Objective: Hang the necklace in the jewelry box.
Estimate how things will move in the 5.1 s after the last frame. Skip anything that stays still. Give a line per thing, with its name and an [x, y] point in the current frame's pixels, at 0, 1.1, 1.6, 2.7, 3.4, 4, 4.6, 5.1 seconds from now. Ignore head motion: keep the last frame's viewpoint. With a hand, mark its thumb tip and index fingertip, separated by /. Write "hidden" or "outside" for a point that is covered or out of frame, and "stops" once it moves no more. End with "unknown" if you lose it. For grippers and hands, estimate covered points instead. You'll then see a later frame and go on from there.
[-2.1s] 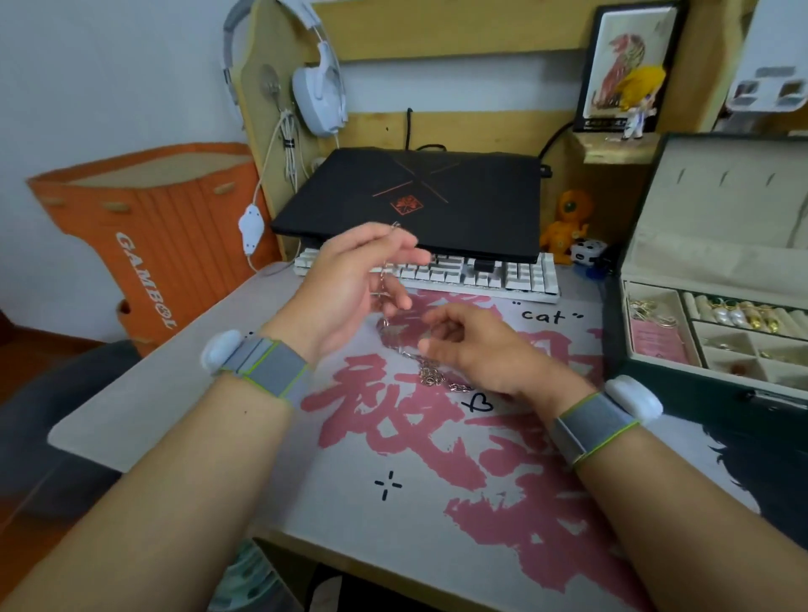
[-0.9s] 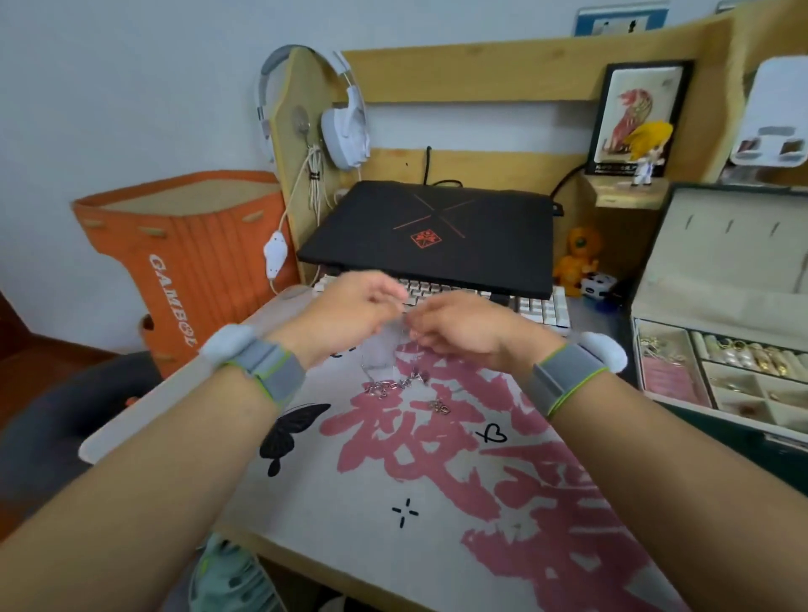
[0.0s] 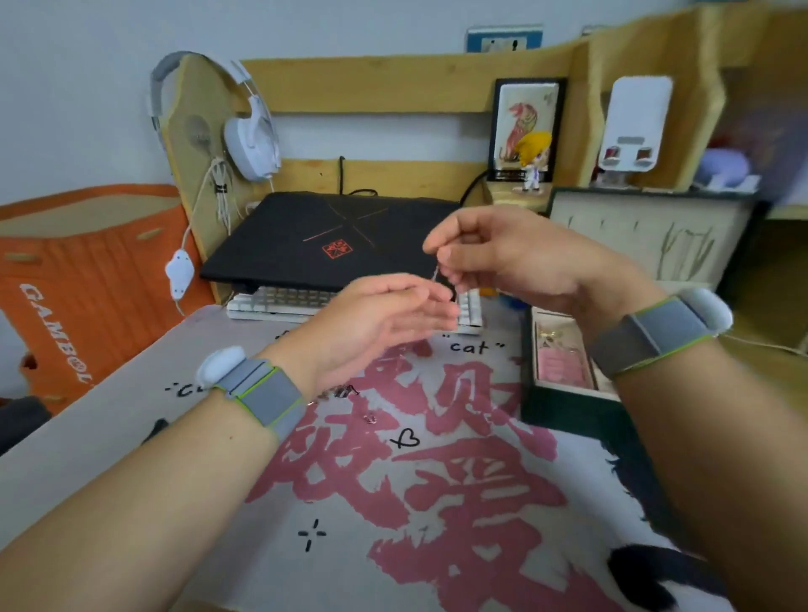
thin silver necklace with small round pendant: [436, 278] [645, 216] [633, 239] [593, 250] [596, 261] [615, 282] [596, 236] [607, 237]
left hand: [422, 297]/[446, 304] [631, 234]/[634, 235] [634, 237]/[636, 246] [605, 201]/[609, 203] [605, 209]/[605, 221] [608, 220]/[616, 232] [546, 191]/[545, 196] [546, 187]/[549, 193]
right hand: [439, 258]/[426, 253] [670, 169]/[671, 157] [685, 162]/[684, 151] [609, 213]/[610, 218] [611, 226]/[606, 235] [629, 215]/[631, 218] [667, 233]/[654, 209] [690, 199]/[670, 215]

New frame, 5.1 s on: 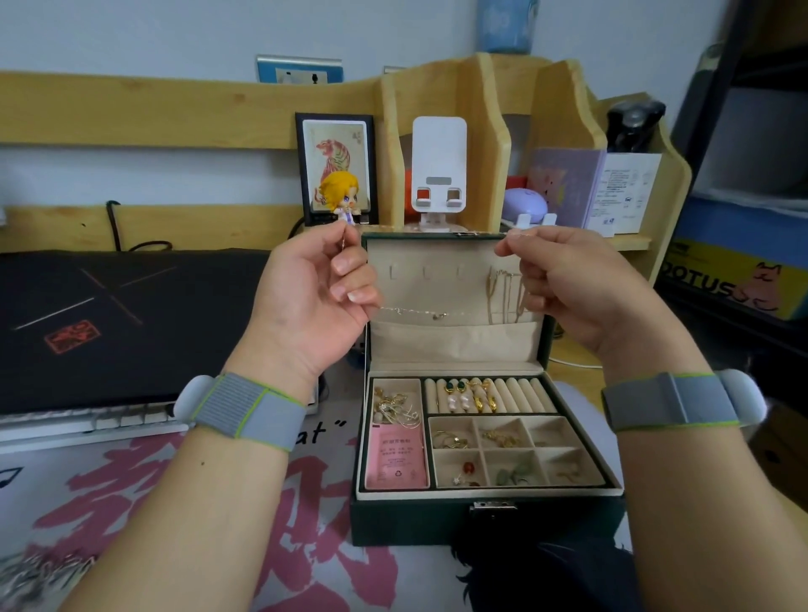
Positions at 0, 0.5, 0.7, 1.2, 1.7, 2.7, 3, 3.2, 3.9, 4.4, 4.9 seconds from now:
thin silver necklace with small round pendant: [433, 284] [415, 304] [407, 315] [402, 311] [432, 325] [442, 307] [439, 326] [437, 318] [450, 293] [456, 265] [436, 288]
left hand: [353, 230]/[353, 238] [369, 202]/[378, 212] [362, 203]/[372, 213] [371, 199]/[382, 211] [397, 230]/[420, 259] [421, 223]/[432, 235] [385, 200]/[396, 208] [375, 207]/[387, 212] [394, 245]/[400, 250] [412, 227]/[412, 241] [400, 253]/[391, 274]
right hand: [510, 236]/[494, 254] [425, 283]/[403, 326] [418, 321]/[394, 337] [407, 332]/[400, 334] [418, 244]/[415, 244] [474, 198]/[479, 192] [469, 239]/[452, 235] [479, 262]/[466, 269] [491, 274]/[484, 283] [510, 260]/[506, 275] [510, 250]/[502, 283]

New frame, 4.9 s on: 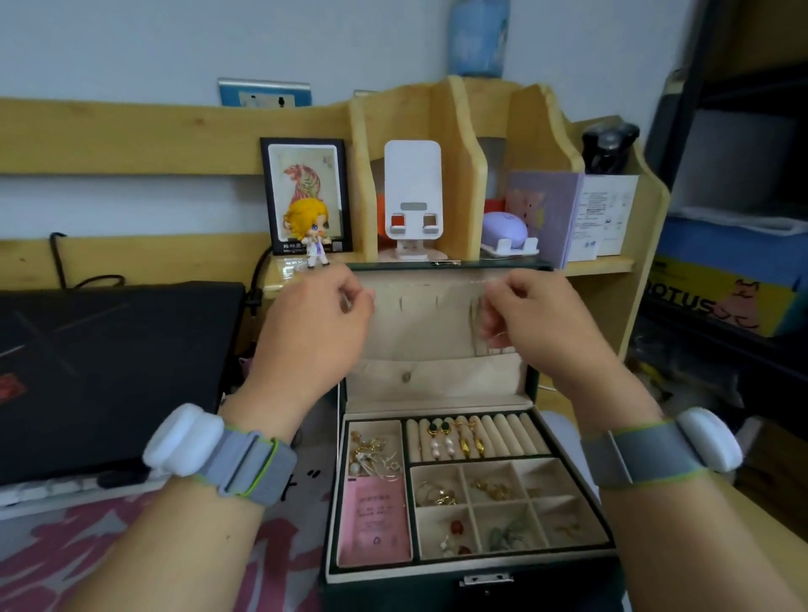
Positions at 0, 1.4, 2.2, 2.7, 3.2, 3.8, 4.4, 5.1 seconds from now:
thin silver necklace with small round pendant: [414, 322] [424, 316] [432, 325] [447, 319] [437, 311] [496, 296] [487, 307] [459, 346]
left hand: [374, 285]/[364, 309] [364, 260]/[386, 274] [384, 287]/[395, 292] [422, 275]/[431, 275] [419, 247]/[426, 245] [471, 326]/[493, 296] [477, 319]/[495, 327] [452, 319]/[465, 335]
right hand: [492, 278]/[485, 315] [487, 276]/[474, 289] [476, 300]/[465, 314] [482, 305]/[481, 297] [439, 362]/[429, 338] [497, 197]/[489, 222] [547, 194]/[541, 211] [487, 268]/[478, 297]

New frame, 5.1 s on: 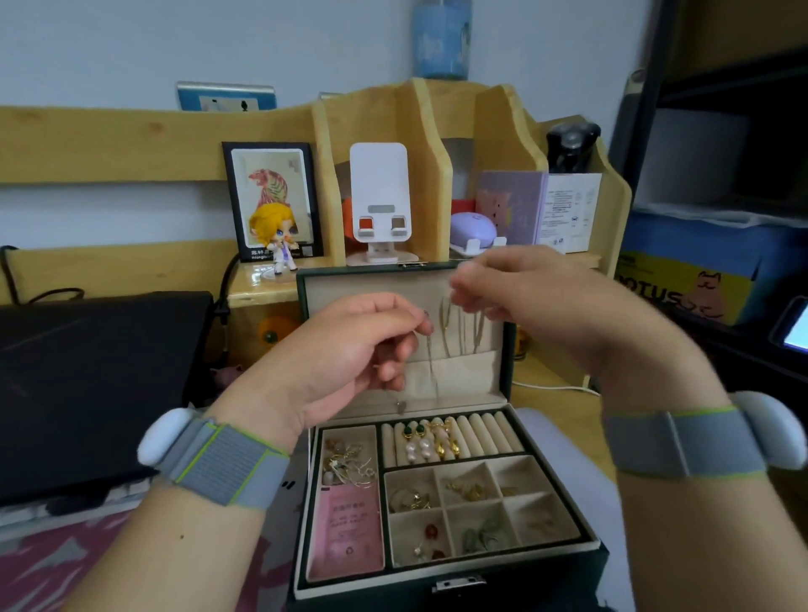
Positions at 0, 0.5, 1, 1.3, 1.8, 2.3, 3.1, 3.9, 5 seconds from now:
thin silver necklace with small round pendant: [427, 347] [409, 345] [409, 296] [411, 304] [412, 312] [414, 318] [417, 340] stops
left hand: [419, 320]/[432, 336] [403, 320]/[412, 333] [392, 278]/[385, 310] [394, 289]/[389, 321] [397, 303]/[389, 333] [393, 314]/[402, 338] [412, 337]/[417, 351] [398, 318]/[395, 338] [414, 323]/[397, 331]
right hand: [451, 268]/[444, 296] [412, 316]/[410, 339] [427, 277]/[442, 307] [426, 288]/[436, 317] [425, 298]/[440, 327] [430, 318]/[437, 341] [441, 363]/[445, 374] [447, 353]/[445, 367] [451, 360]/[453, 371]

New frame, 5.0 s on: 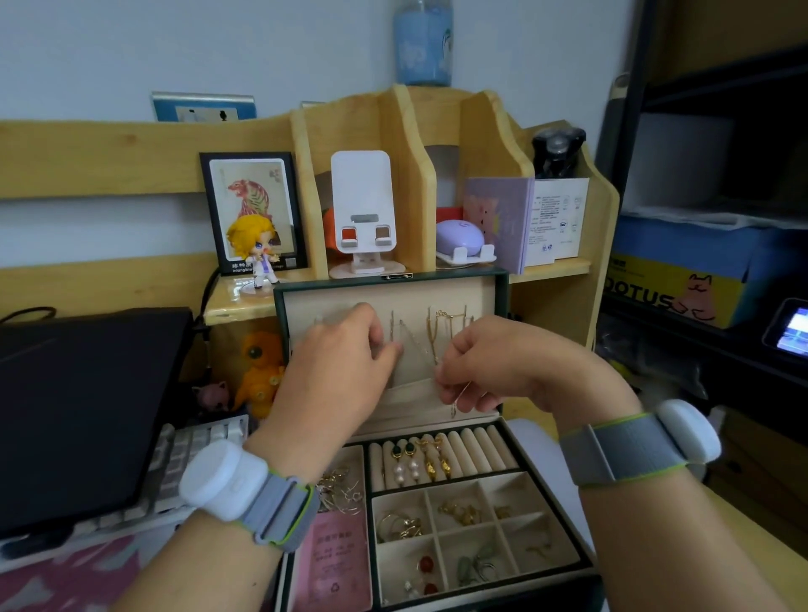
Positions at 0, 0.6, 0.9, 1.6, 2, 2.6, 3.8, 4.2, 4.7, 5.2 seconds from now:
thin silver necklace with small round pendant: [410, 351] [400, 354] [399, 355] [394, 345] stops
chunky silver link necklace with charms: hidden hidden hidden hidden hidden hidden outside outside [331, 453] [376, 469]
left hand: [400, 337]/[384, 347] [381, 390]/[392, 392] [376, 385]/[395, 382] [384, 364]/[359, 394] [376, 377]/[393, 389] [359, 383]/[373, 395] outside outside [214, 187]/[230, 221] [344, 299]/[376, 290]
right hand: [441, 375]/[443, 387] [410, 352]/[409, 365] [423, 357]/[413, 357] [457, 385]/[468, 399] [457, 373]/[471, 400] [471, 369]/[487, 402] outside outside [369, 265]/[369, 286] [432, 243]/[434, 282]

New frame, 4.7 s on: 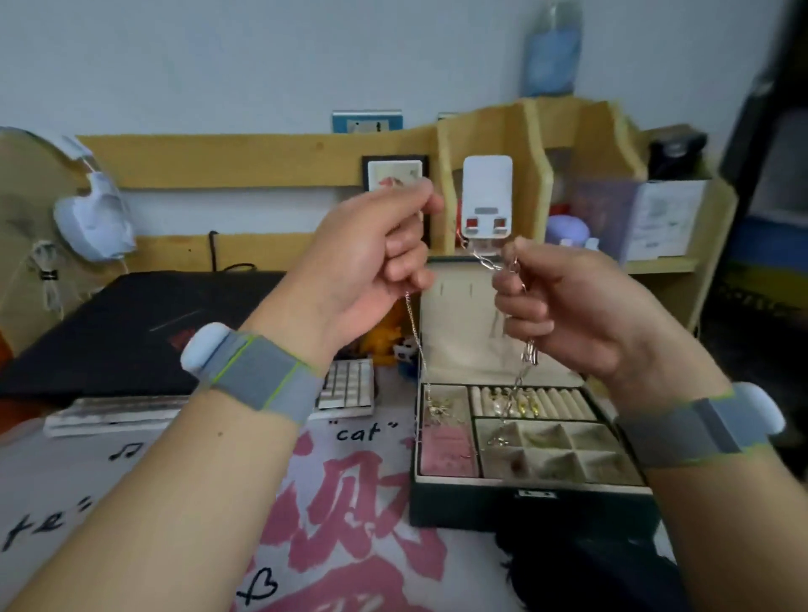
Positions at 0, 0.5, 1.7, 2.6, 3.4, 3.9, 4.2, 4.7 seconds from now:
chunky silver link necklace with charms: [473, 360] [495, 384] [477, 353] [482, 386] [449, 379] [441, 385] [444, 383] [444, 379]
left hand: [430, 189]/[441, 210] [484, 266]/[506, 263] [472, 260]/[514, 232] [427, 279]/[433, 268] [394, 270]/[410, 274] [396, 283]/[409, 300] [393, 267]/[401, 271] [414, 282]/[411, 285]
right hand: [506, 244]/[507, 257] [552, 232]/[552, 259] [505, 295]/[473, 308] [546, 275]/[529, 288] [490, 269]/[492, 301] [493, 294]/[495, 323] [481, 270]/[482, 295] [489, 282]/[489, 306]

